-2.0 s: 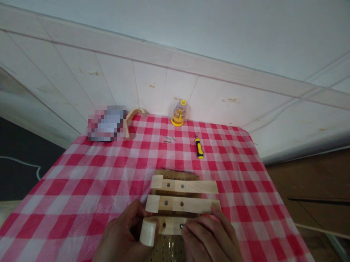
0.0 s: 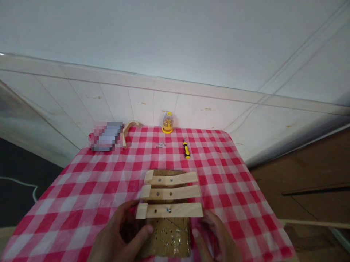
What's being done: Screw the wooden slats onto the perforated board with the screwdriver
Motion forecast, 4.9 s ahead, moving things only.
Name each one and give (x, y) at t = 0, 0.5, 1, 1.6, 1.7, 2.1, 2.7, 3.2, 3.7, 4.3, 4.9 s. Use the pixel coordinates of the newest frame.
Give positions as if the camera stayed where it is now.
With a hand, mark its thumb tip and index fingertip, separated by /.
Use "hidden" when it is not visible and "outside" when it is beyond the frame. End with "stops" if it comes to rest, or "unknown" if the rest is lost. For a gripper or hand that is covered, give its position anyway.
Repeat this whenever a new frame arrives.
perforated board with wooden slats: (167, 208) (166, 202) (168, 188) (167, 191) stops
yellow and black screwdriver: (186, 150) (186, 150) (186, 150) (186, 150) (186, 150) (186, 150) (186, 150) (187, 150) (189, 144) (188, 169) (181, 178)
left hand: (148, 219)/(140, 203) (144, 228)/(144, 205) (150, 208)/(147, 183) (143, 229)/(139, 198) (137, 235)/(132, 208) (152, 217)/(152, 203) (167, 190)/(167, 186) (167, 190)/(169, 187) (166, 190)/(170, 188) (168, 192)/(173, 190) (169, 192)/(175, 189)
right hand: (201, 227)/(203, 208) (185, 233)/(187, 207) (183, 213)/(186, 195) (192, 230)/(195, 210) unknown

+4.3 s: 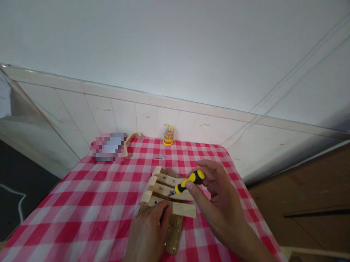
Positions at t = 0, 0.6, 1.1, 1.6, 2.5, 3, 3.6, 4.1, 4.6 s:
yellow and black screwdriver: (188, 183) (181, 191) (179, 193) (178, 194) (177, 195) (179, 192) (181, 194) (176, 197) (179, 197)
right hand: (191, 183)/(195, 165) (183, 193)/(182, 182) (183, 196)/(179, 183) (184, 197)/(178, 185) (183, 200)/(174, 180) (181, 193)/(179, 182) (179, 192)/(179, 186) (183, 201)/(173, 184) (179, 199)/(176, 192)

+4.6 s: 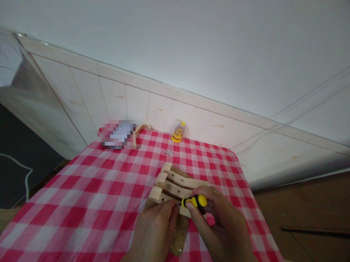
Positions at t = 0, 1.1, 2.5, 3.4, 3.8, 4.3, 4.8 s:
right hand: (192, 203)/(191, 195) (198, 204)/(186, 188) (198, 205)/(190, 179) (194, 200)/(189, 188) (200, 204)/(192, 187) (193, 197)/(193, 189) (189, 200)/(192, 192)

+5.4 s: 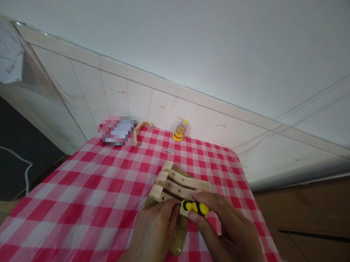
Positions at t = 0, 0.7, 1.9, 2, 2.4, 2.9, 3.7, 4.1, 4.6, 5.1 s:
right hand: (196, 212)/(192, 198) (196, 202)/(200, 195) (195, 202)/(195, 192) (194, 203)/(195, 194) (193, 203)/(194, 199) (200, 210)/(191, 189) (197, 204)/(197, 197) (197, 203)/(197, 194) (202, 213)/(194, 192) (200, 203)/(195, 191)

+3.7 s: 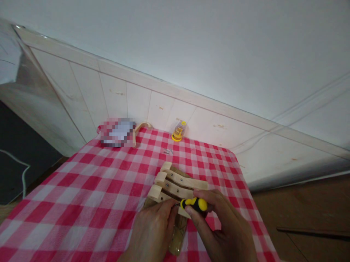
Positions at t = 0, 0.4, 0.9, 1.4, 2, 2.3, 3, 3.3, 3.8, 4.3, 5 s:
yellow and black screwdriver: (192, 204) (193, 203) (192, 204) (192, 201) (195, 201) (195, 201) (191, 202) (191, 201) (191, 198) (190, 196) (190, 201)
right hand: (194, 203)/(194, 196) (194, 202)/(194, 193) (199, 211)/(191, 191) (197, 202)/(192, 190) (192, 197)/(200, 195) (192, 197)/(198, 195) (196, 206)/(187, 188) (196, 204)/(189, 189) (194, 200)/(188, 186) (190, 197)/(188, 187) (194, 205)/(185, 186)

